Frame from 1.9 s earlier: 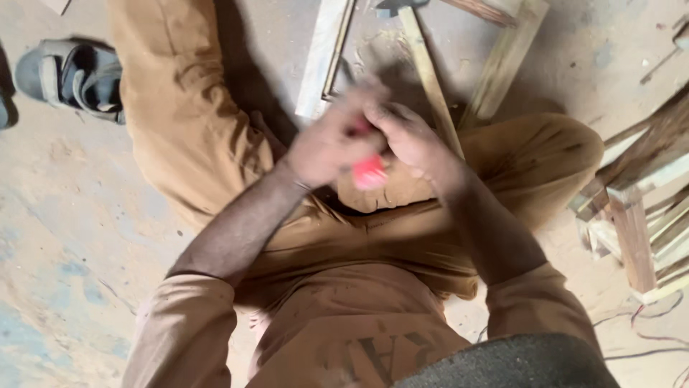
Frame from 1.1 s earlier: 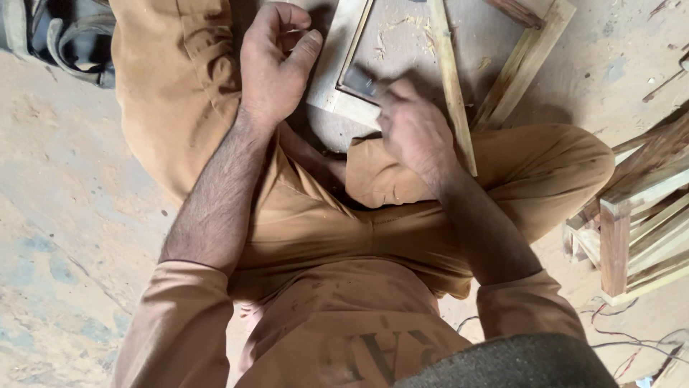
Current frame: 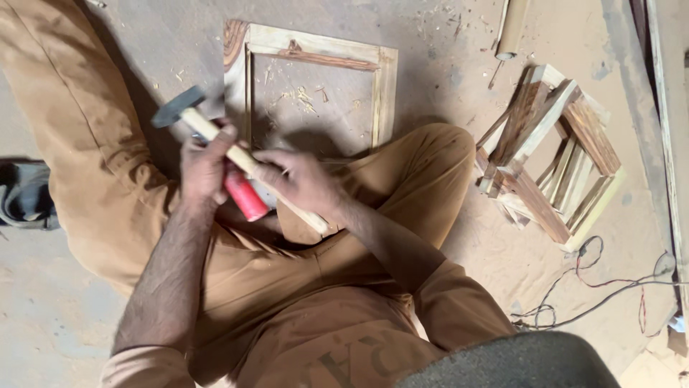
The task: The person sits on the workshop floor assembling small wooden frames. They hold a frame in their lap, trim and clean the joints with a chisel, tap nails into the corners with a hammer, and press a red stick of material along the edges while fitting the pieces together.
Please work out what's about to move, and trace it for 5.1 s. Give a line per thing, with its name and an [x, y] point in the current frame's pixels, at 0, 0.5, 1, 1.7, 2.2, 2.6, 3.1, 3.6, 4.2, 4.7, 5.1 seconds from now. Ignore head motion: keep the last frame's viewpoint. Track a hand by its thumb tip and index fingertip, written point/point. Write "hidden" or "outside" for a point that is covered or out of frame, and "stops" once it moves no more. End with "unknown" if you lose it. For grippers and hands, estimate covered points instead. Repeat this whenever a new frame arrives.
chisel with red handle: [229, 176] [201, 166] [192, 167] [195, 172] [187, 160] [167, 163] [185, 159] [206, 152] [205, 145] [208, 148] [207, 155]
hammer with wooden handle: [245, 162] [212, 155] [206, 157] [219, 167] [201, 170] [184, 179] [206, 179] [231, 165] [231, 157] [233, 163] [231, 170]
pale wooden frame with brown patches: [309, 102] [311, 114] [373, 71] [680, 165] [365, 107] stops
left hand: [227, 128]/[228, 125] [191, 113]/[194, 111] [194, 116]/[194, 115] [210, 131]/[208, 138] [184, 127]/[177, 124] [156, 129]/[151, 126] [187, 122]/[179, 116] [212, 110]/[206, 110] [210, 104]/[201, 102] [217, 109]/[208, 107] [219, 117]/[209, 114]
right hand: [261, 177]/[257, 147] [305, 178]/[297, 152] [344, 122]/[354, 89] [526, 196]/[555, 177] [485, 169]/[504, 137] [237, 196]/[232, 174] [364, 26]/outside outside outside outside outside

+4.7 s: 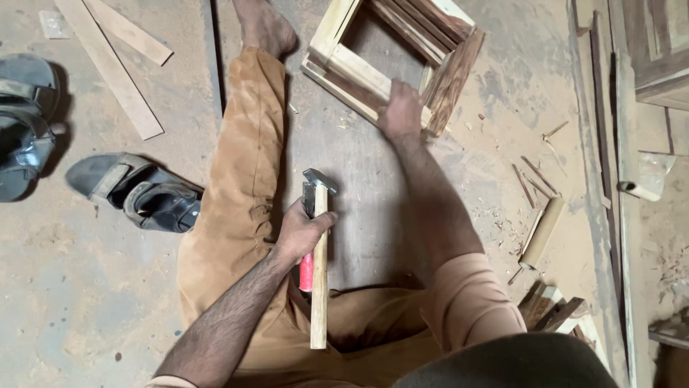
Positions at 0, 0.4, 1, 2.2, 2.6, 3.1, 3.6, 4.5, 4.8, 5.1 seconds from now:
chisel with red handle: [308, 238] [305, 242] [307, 247] [316, 254] [323, 244] [321, 249] [329, 252] [342, 269] [338, 268] [339, 274]
hammer with wooden handle: [320, 259] [315, 264] [311, 270] [325, 270] [334, 259] [378, 245] [455, 214] [411, 196] [468, 240] [448, 208]
left hand: [334, 216]/[326, 210] [330, 221]/[322, 214] [332, 231]/[323, 225] [343, 233]/[330, 220] [351, 222]/[338, 211] [341, 231]/[336, 221] [338, 230]/[333, 219] [350, 248]/[347, 236] [348, 247]/[344, 237] [347, 253]/[345, 242]
right hand: [381, 104]/[395, 73] [376, 103]/[398, 69] [380, 117]/[402, 88] [395, 114]/[412, 89] [394, 120]/[415, 93] [371, 248]/[370, 242] [452, 214]/[441, 208] [401, 199]/[396, 196] [453, 219]/[452, 214] [441, 206]/[432, 205]

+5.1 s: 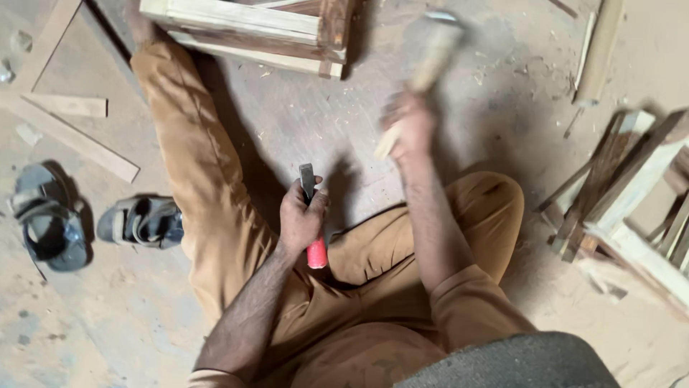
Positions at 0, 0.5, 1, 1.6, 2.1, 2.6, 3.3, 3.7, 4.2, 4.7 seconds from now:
chisel with red handle: [312, 217] [309, 220] [307, 220] [307, 219] [303, 217] [346, 223] stops
hammer with wooden handle: [417, 86] [410, 84] [415, 90] [489, 120] [456, 113] [404, 137] [481, 74] [430, 98] [422, 133] [351, 184]
wooden frame with one dark brown side: [250, 9] [250, 9] [250, 9] [250, 9] [250, 9] [250, 9] outside outside outside [101, 187]
stack of wooden frames: [256, 38] [256, 38] [256, 38] [256, 38] [256, 38] [256, 38] [256, 38] [280, 12] [293, 52] [293, 52]
left hand: [324, 192]/[320, 182] [319, 192]/[317, 184] [312, 195]/[310, 185] [313, 193]/[312, 186] [310, 193]/[308, 183] [268, 109]/[244, 62] [256, 32]/[254, 17] [307, 75]/[278, 38] outside [44, 312]/[91, 280]
right hand: [406, 89]/[397, 94] [400, 107]/[395, 94] [406, 98]/[402, 99] [448, 100]/[435, 105] [431, 107]/[436, 106] [398, 160]/[392, 152] [502, 24]/[508, 32] [410, 103]/[416, 118] [407, 138]/[412, 147] [338, 191]/[346, 188]

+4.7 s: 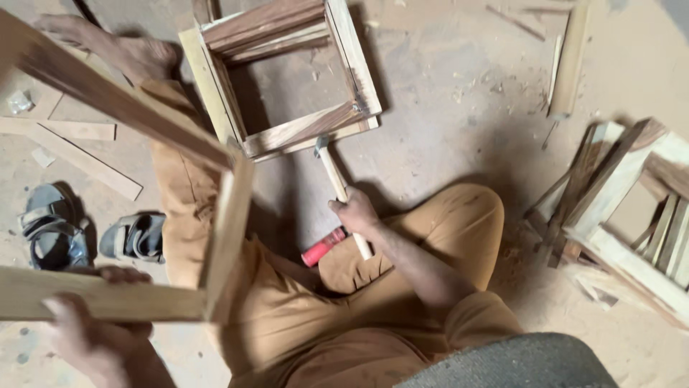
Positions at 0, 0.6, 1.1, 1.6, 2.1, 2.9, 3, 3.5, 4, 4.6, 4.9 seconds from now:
chisel with red handle: [334, 240] [334, 240] [334, 240] [334, 240] [334, 240] [334, 240] [334, 240] [338, 236] [340, 237] [331, 201] [361, 218]
hammer with wooden handle: [343, 197] [327, 69] [432, 129] [462, 133] [444, 131] [438, 129] [440, 127] [496, 84] [556, 62] [480, 113] [492, 115]
wooden frame with one dark brown side: [108, 194] [147, 237] [150, 187] [311, 138] [313, 137] [295, 147] [292, 150] [295, 162] stops
left hand: [51, 305]/[94, 280] [153, 289]/[178, 273] [249, 261]/[247, 225] [340, 207]/[340, 186] [335, 212]/[342, 194] [358, 221]/[358, 206] [360, 220]/[360, 204] [356, 232]/[357, 222] [354, 238]/[356, 224] [328, 202]/[326, 190] [358, 225]/[363, 204]
right hand: [331, 205]/[339, 202] [310, 80]/[321, 85] [427, 134]/[429, 139] [457, 121]/[453, 131] [439, 127]/[439, 131] [433, 129]/[435, 135] [435, 130]/[438, 137] [468, 107]/[472, 101] [590, 73]/[612, 61] [449, 130]/[462, 116] [460, 130]/[471, 117]

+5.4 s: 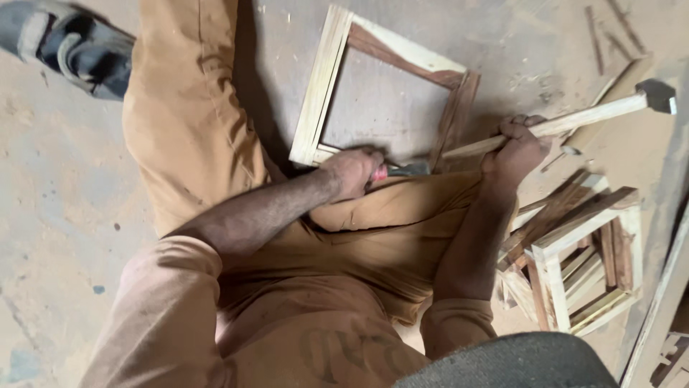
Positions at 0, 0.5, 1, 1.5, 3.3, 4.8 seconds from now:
chisel with red handle: [380, 174] [348, 97] [307, 68] [336, 93] [346, 102] [331, 89]
hammer with wooden handle: [560, 125] [493, 128] [493, 135] [475, 129] hidden [434, 161]
left hand: [370, 183]/[381, 158] [306, 112]/[334, 74] [301, 58]/[297, 72] [355, 87]/[345, 89] [380, 120]/[382, 103] [361, 99]/[352, 86]
right hand: [509, 127]/[530, 121] [477, 127]/[491, 119] [486, 127]/[490, 118] [460, 129]/[466, 121] unknown

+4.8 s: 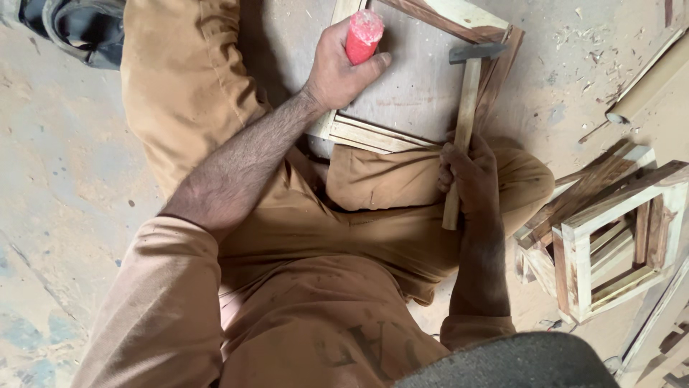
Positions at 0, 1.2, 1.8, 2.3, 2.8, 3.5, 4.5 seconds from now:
chisel with red handle: [357, 56] [339, 36] outside hidden hidden outside outside
hammer with wooden handle: [464, 131] outside [473, 69] [467, 77] [537, 21] hidden [500, 46]
left hand: [385, 60]/[375, 45] [358, 3]/outside outside unknown
right hand: [449, 147]/[450, 138] [603, 120]/[613, 111] [453, 100]/[454, 98] [454, 106]/[453, 101] [529, 61]/[528, 69] outside [479, 79]/[479, 76]

